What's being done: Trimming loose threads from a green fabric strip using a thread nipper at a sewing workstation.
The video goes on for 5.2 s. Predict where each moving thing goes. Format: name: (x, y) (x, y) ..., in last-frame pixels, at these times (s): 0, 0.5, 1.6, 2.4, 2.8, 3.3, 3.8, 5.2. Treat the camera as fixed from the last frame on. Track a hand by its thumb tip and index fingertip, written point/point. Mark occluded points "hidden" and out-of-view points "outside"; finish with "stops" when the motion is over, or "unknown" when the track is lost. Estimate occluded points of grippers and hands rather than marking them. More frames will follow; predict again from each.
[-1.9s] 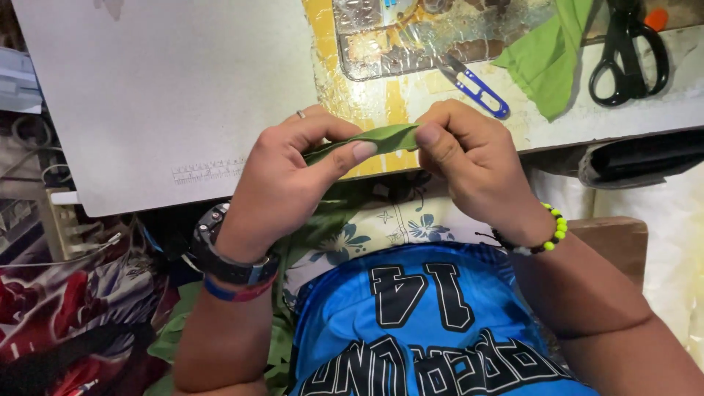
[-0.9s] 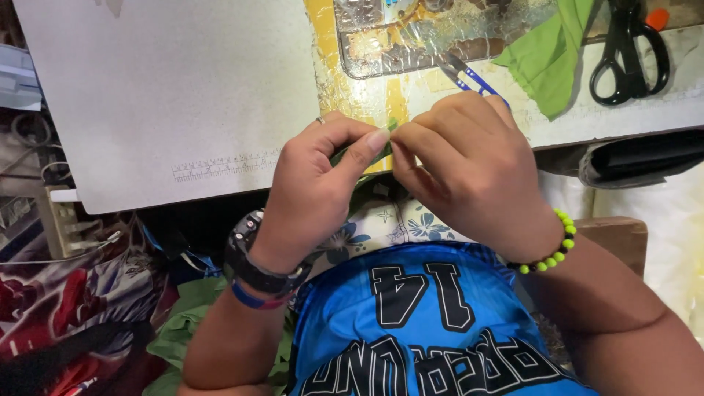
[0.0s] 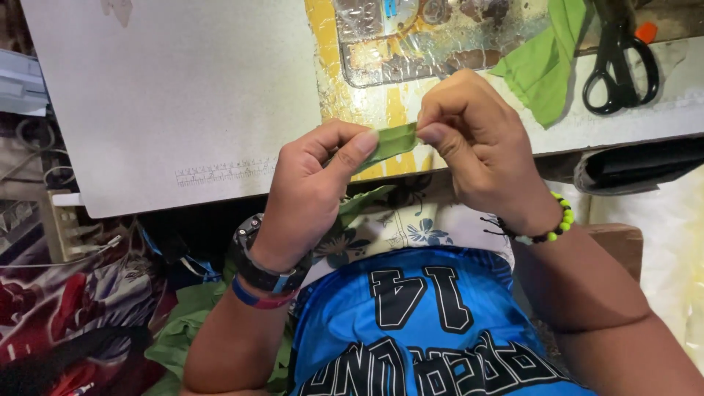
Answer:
green fabric strip: (385, 143) (351, 153) (377, 157) (368, 143) (368, 148) (368, 139) (374, 145) (374, 150)
left hand: (370, 139)/(381, 146) (334, 151)/(347, 164) (371, 156)/(366, 158) (359, 146)/(354, 152) (369, 148)/(362, 155) (350, 140)/(350, 147) (368, 141)/(356, 151) (388, 155)/(378, 153)
right hand: (424, 124)/(424, 130) (390, 190)/(388, 195) (403, 160)/(400, 156) (409, 134)/(406, 141) (382, 154)/(385, 148) (404, 135)/(404, 143) (419, 143)/(403, 133) (383, 171)/(379, 150)

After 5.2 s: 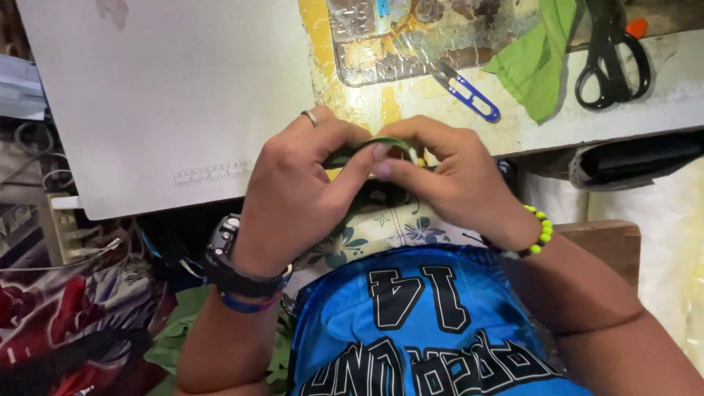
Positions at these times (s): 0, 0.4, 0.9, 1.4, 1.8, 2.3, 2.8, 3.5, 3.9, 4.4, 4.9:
green fabric strip: (368, 146) (382, 145) (386, 153) (355, 169) (383, 143) (381, 149) (380, 145) (380, 139) (364, 143) (364, 146) (355, 137)
left hand: (382, 151)/(373, 149) (364, 140)/(374, 145) (375, 145)/(395, 152) (385, 148)/(393, 156) (366, 141)/(381, 144) (367, 144)/(382, 150) (382, 147)/(385, 170) (371, 148)/(375, 142) (387, 149)/(374, 142) (357, 128)/(359, 120) (342, 116)/(354, 120)
right hand: (378, 167)/(374, 147) (428, 135)/(414, 169) (412, 151)/(411, 143) (388, 142)/(403, 148) (448, 111)/(447, 115) (409, 138)/(411, 136) (416, 175)/(410, 172) (411, 111)/(429, 79) (391, 134)/(390, 138) (375, 130)/(375, 126) (369, 125)/(371, 96)

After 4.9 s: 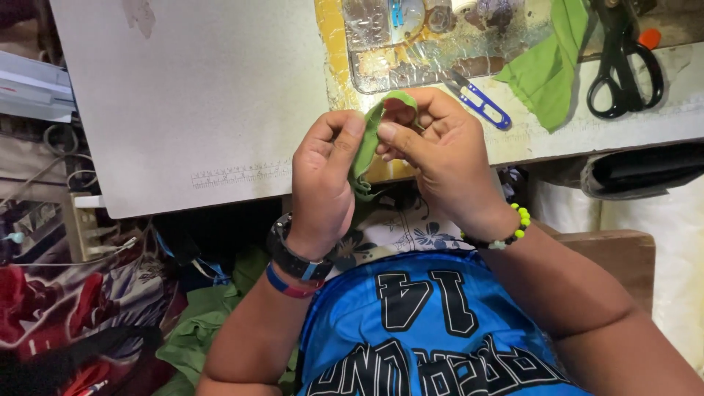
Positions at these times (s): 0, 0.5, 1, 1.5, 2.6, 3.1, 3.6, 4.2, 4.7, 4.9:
green fabric strip: (367, 143) (373, 152) (192, 91) (238, 86) stops
green fabric strip with pointed end: (550, 66) (550, 66) (550, 66) (550, 66) (436, 150) (410, 150) (409, 144) (398, 169) (389, 155) (388, 154)
left hand: (355, 123)/(367, 126) (363, 125)/(371, 126) outside (301, 137)/(307, 124) (416, 109)/(431, 116) (403, 130)/(405, 112) (444, 185)/(409, 167) (372, 155)/(391, 146) (379, 162)/(383, 158) (384, 163)/(387, 160)
right hand: (381, 131)/(384, 104) (384, 115)/(382, 114) (490, 71)/(487, 74) (579, 89)/(586, 88) (451, 216)/(463, 217) (421, 165)/(432, 154) (427, 143)/(439, 137) (410, 164)/(415, 161) (415, 155)/(420, 175) (416, 151)/(413, 174)

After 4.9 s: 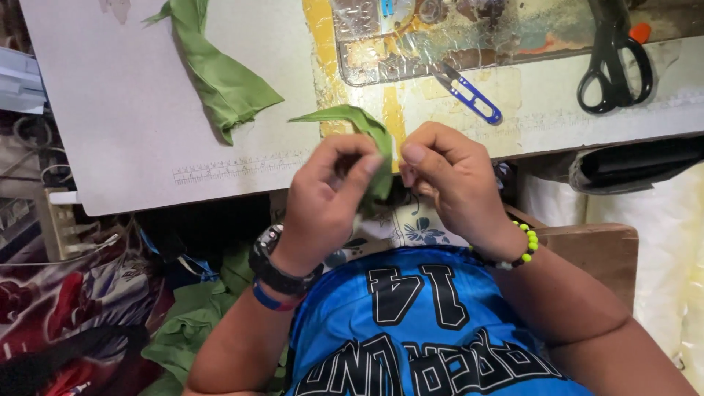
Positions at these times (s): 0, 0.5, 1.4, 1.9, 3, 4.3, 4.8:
green fabric strip with pointed end: (378, 148) (388, 140) (392, 188) (396, 177) (372, 131) (398, 98) (393, 131)
left hand: (374, 157)/(377, 154) (371, 157)/(374, 161) (382, 184)/(384, 183) (378, 182)/(379, 185) (357, 148)/(362, 136) (383, 116)/(371, 113) (367, 167)/(354, 161)
right hand: (407, 145)/(403, 169) (393, 147)/(396, 170) (404, 167)/(396, 166) (413, 163)/(415, 163) (424, 75)/(428, 81) (459, 53)/(457, 58) (434, 78)/(440, 63)

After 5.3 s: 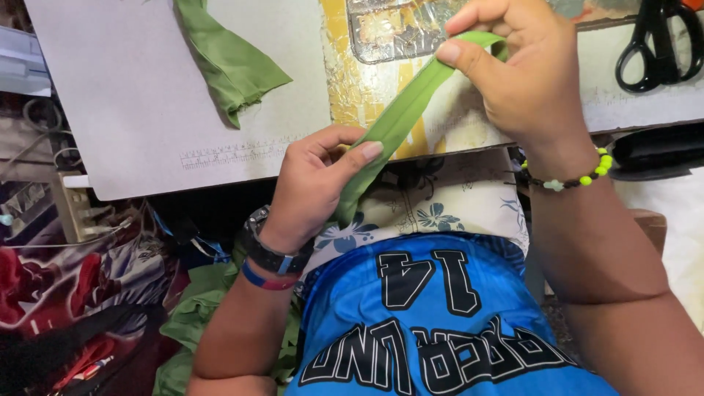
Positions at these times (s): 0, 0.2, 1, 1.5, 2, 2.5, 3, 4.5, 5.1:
green fabric strip with pointed end: (396, 121) (391, 118) (400, 133) (401, 143) (401, 143) (401, 145) (401, 145) (416, 128) (402, 117)
blue thread nipper: hidden hidden (561, 41) (443, 140) (438, 133) (439, 134) (438, 130) (491, 113) (438, 144)
left hand: (377, 149)/(378, 141) (375, 139)/(383, 126) (394, 133)/(401, 116) (398, 134)/(406, 116) (398, 135)/(408, 116) (399, 136)/(409, 117) (401, 136)/(410, 117) (413, 156)/(411, 154) (393, 135)/(393, 121)
right hand: (443, 42)/(452, 29) (450, 30)/(455, 19) (569, 49)/(575, 43) (427, 143)/(439, 114) (429, 137)/(438, 109) (429, 141)/(437, 113) (432, 138)/(439, 110) (427, 136)/(412, 79) (407, 133)/(406, 134)

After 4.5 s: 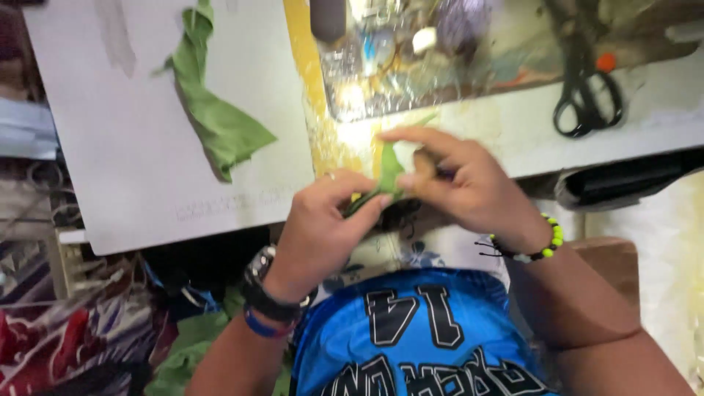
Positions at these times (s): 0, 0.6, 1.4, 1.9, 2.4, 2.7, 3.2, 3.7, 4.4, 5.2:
green fabric strip with pointed end: (388, 176) (376, 166) (359, 172) (362, 181) (362, 177) (366, 177) stops
blue thread nipper: (438, 167) (413, 186) (425, 163) (429, 181) (419, 199) (421, 202) (418, 204) (417, 202) (422, 193) (412, 205)
left hand: (388, 200)/(386, 198) (369, 183)/(367, 172) (369, 194)/(361, 173) (356, 202)/(363, 191) (362, 195)/(368, 192) (364, 197)/(371, 194) (361, 199)/(373, 194) (358, 197)/(373, 195) (363, 188)/(370, 192) (366, 196)/(371, 194)
right hand: (398, 182)/(382, 135) (383, 179)/(381, 180) (412, 181)/(406, 152) (415, 199)/(419, 168) (412, 220)/(418, 189) (409, 219)/(412, 191) (408, 222)/(415, 191) (406, 217)/(414, 189) (411, 207)/(416, 181) (407, 217)/(405, 217)

